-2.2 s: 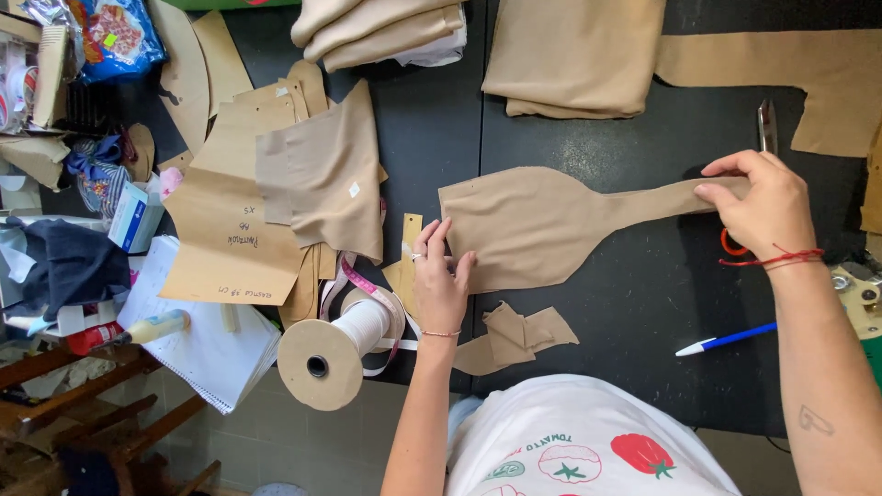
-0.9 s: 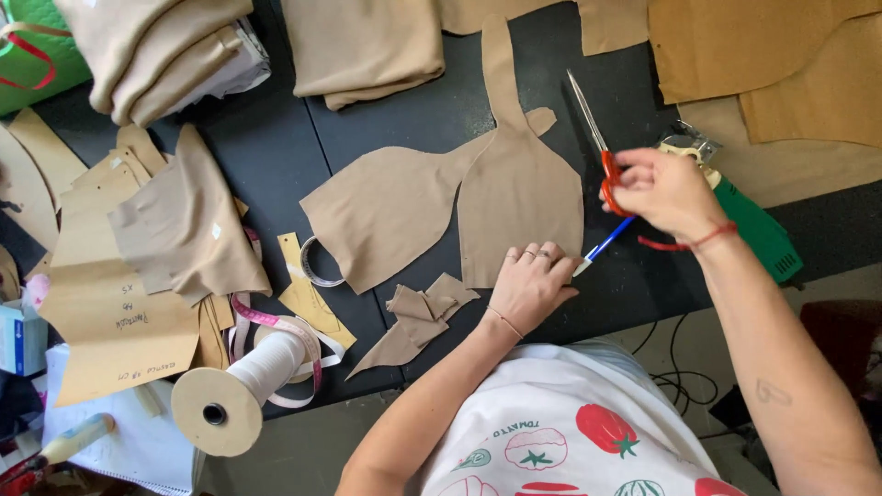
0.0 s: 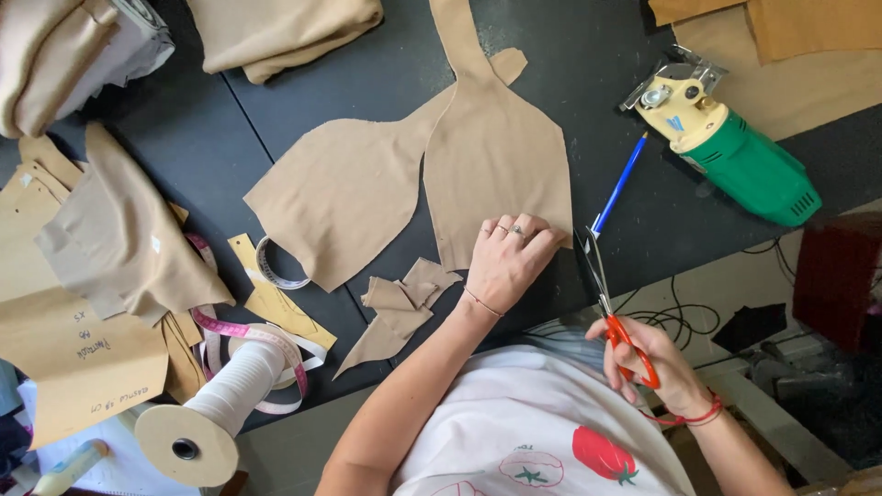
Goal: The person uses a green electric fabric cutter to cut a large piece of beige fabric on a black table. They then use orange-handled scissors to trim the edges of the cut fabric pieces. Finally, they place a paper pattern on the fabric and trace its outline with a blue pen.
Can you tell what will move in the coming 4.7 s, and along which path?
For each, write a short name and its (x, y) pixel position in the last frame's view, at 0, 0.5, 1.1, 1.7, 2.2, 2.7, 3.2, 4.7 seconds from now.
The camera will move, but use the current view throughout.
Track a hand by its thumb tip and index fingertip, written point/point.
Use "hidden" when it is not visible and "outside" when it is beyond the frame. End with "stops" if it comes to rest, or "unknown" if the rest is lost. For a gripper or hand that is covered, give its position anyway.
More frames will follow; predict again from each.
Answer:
beige paddle-shaped fabric piece: (493, 158) (496, 158) (498, 157) (499, 154) (500, 148) (499, 146) (498, 139) (462, 169)
orange-handled scissors: (611, 317) (585, 274) (585, 272) (585, 253) (589, 242) (585, 215) (586, 200) (654, 211)
left hand: (554, 235)/(549, 238) (558, 242)/(559, 243) (561, 238)/(563, 237) (559, 237)/(564, 236) (548, 228)/(547, 229) (546, 225)/(543, 228) (531, 218)/(530, 222) (401, 255)/(409, 244)
right hand: (617, 347)/(590, 343) (571, 294)/(558, 286) (562, 300)/(564, 285) (568, 261)/(558, 256) (574, 255)/(564, 252) (567, 236)/(564, 229) (574, 216)/(564, 214) (492, 200)/(453, 127)

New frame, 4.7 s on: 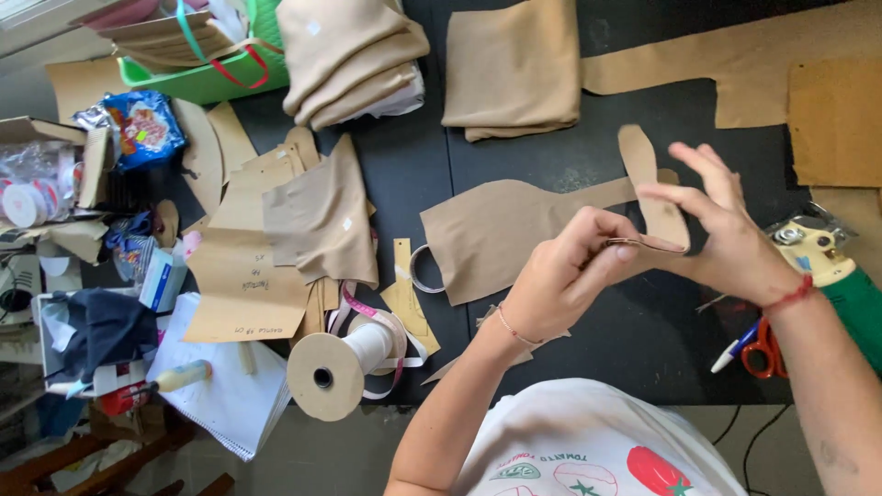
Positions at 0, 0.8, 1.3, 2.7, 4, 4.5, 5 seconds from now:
beige paddle-shaped fabric piece: (659, 218) (512, 243) (515, 240) (504, 244) (534, 16) (346, 29) (346, 29)
beige paddle-shaped fabric piece: (499, 234) (499, 234) (499, 234) (495, 244) (517, 18) hidden hidden
folded beige fabric: (513, 69) (513, 69) (513, 69) (513, 69) outside (349, 31) (349, 31)
left hand: (623, 249)/(627, 246) (415, 224)/(419, 225) (414, 233)/(419, 224) (359, 51)/(368, 49) (404, 88)/(369, 42) (447, 157)/(448, 130) (501, 255)/(515, 248)
right hand: (649, 257)/(644, 195) (597, 198)/(590, 198) (631, 194)/(630, 194) (524, 209)/(532, 212) outside (425, 73)/(429, 27) (806, 295)/(853, 265)

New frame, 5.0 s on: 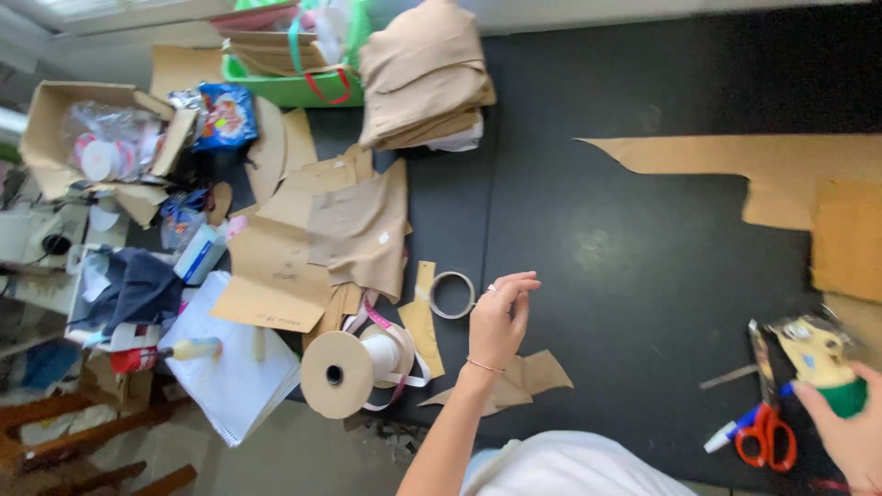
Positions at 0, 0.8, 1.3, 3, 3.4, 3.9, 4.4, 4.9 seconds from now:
orange-handled scissors: (765, 406) (765, 406) (765, 406) (602, 351) (615, 365) stops
blue pen: (744, 420) (744, 420) (744, 420) (611, 357) (610, 353) stops
green electric fabric cutter: (824, 369) (694, 379) (560, 320) (568, 307) stops
large beige fabric sheet: (799, 179) (799, 179) (799, 179) (799, 179) outside outside outside outside
thin beige fabric sliver: (728, 376) (728, 376) (728, 376) (594, 346) stops
left hand: (521, 292)/(536, 288) (598, 394)/(613, 395) (549, 328)/(564, 335) (716, 323)/(701, 281) (717, 145)/(696, 117) (563, 126)/(553, 123) outside outside
right hand: (802, 388)/(850, 368) (669, 402)/(702, 367) (544, 337)/(565, 309) outside outside (809, 396)/(812, 406) outside outside

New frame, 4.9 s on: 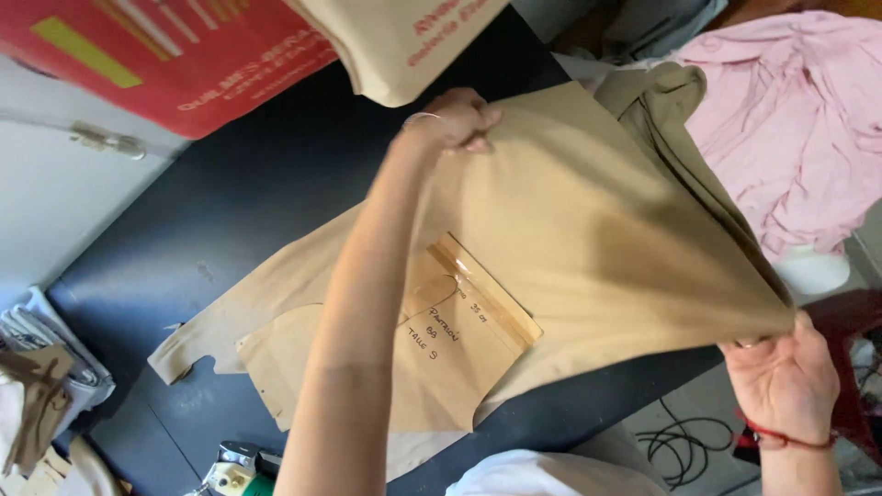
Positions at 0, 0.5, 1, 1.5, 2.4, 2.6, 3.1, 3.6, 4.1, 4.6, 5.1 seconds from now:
large beige fabric sheet: (544, 255) (532, 248) (544, 252) (544, 273) (553, 255) (533, 246) (484, 248) (469, 273) stops
paddle-shaped brown paper pattern: (292, 351) (292, 351) (292, 351) (292, 351) (292, 351) (292, 351) (292, 351) (313, 359) (353, 392) (263, 340) (285, 301)
brown paper pattern marked Talle S: (420, 344) (420, 344) (420, 344) (420, 344) (420, 344) (420, 344) (442, 331) (461, 319) (410, 361) stops
left hand: (488, 123)/(490, 115) (521, 105)/(491, 100) (490, 99)/(478, 84) (514, 135)/(496, 107) (474, 81)/(485, 76) (459, 146)/(487, 99) (234, 315)/(219, 315) (296, 399)/(246, 399) outside (233, 415)/(217, 402) (262, 360)/(236, 348)
right hand: (793, 314)/(763, 301) (680, 297)/(683, 303) (728, 349)/(724, 352) (725, 372)/(741, 373) (710, 363)/(714, 353) (691, 361)/(699, 350) (517, 314)/(532, 290) (532, 316)/(541, 297) (381, 435)/(379, 393) (328, 413)/(300, 372) (339, 310)/(340, 291)

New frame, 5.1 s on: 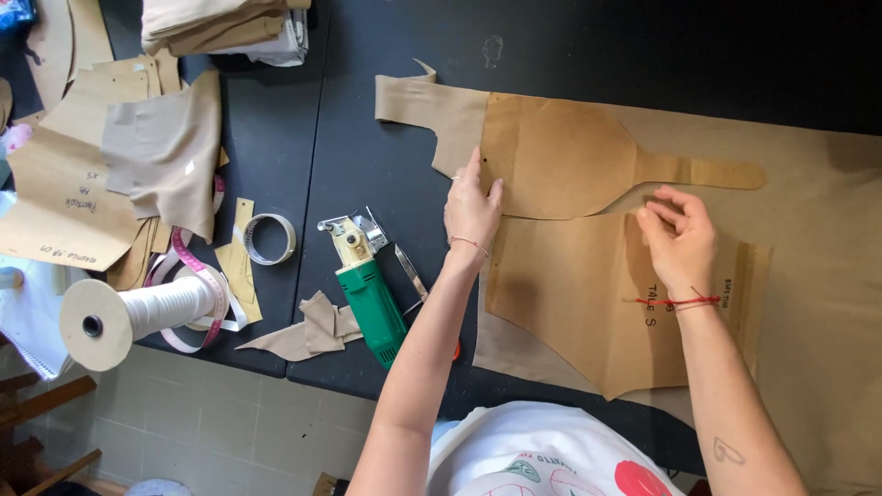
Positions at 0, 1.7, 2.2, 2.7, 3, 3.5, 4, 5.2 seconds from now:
paddle-shaped brown paper pattern: (572, 156) (574, 182) stops
brown paper pattern marked Talle S: (627, 300) hidden (454, 141) (426, 131) (355, 141) (412, 173) stops
brown paper pattern marked XS: (76, 193) (76, 193) (76, 193) (51, 196) outside (613, 353) (635, 318) (619, 302)
left hand: (497, 183)/(478, 151) (468, 340)/(458, 325) (74, 447)/(81, 435) (49, 259)/(55, 262) outside outside (513, 330)/(505, 312) (495, 312)/(476, 307)

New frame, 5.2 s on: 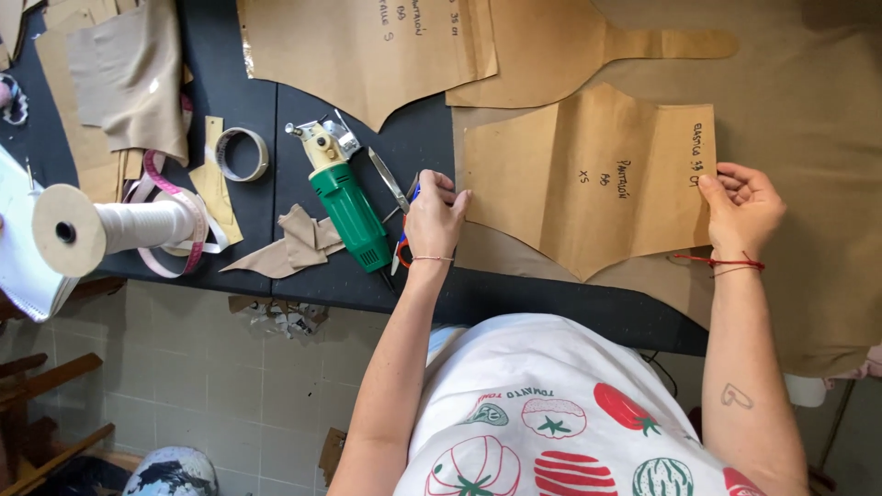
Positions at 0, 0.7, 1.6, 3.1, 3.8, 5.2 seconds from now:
brown paper pattern marked Talle S: (372, 41) (372, 41) (372, 41) (372, 41) (283, 30) (296, 55)
left hand: (467, 194)/(446, 191) (465, 193)/(440, 189) (535, 207)/(543, 175) (580, 256)/(572, 171) (567, 243)/(553, 180) (567, 248)/(549, 200)
right hand: (704, 178)/(718, 168) (699, 183)/(717, 175) (708, 198)/(699, 180) (590, 173)/(628, 137) (404, 44)/(418, 39) (389, 175)/(394, 175)

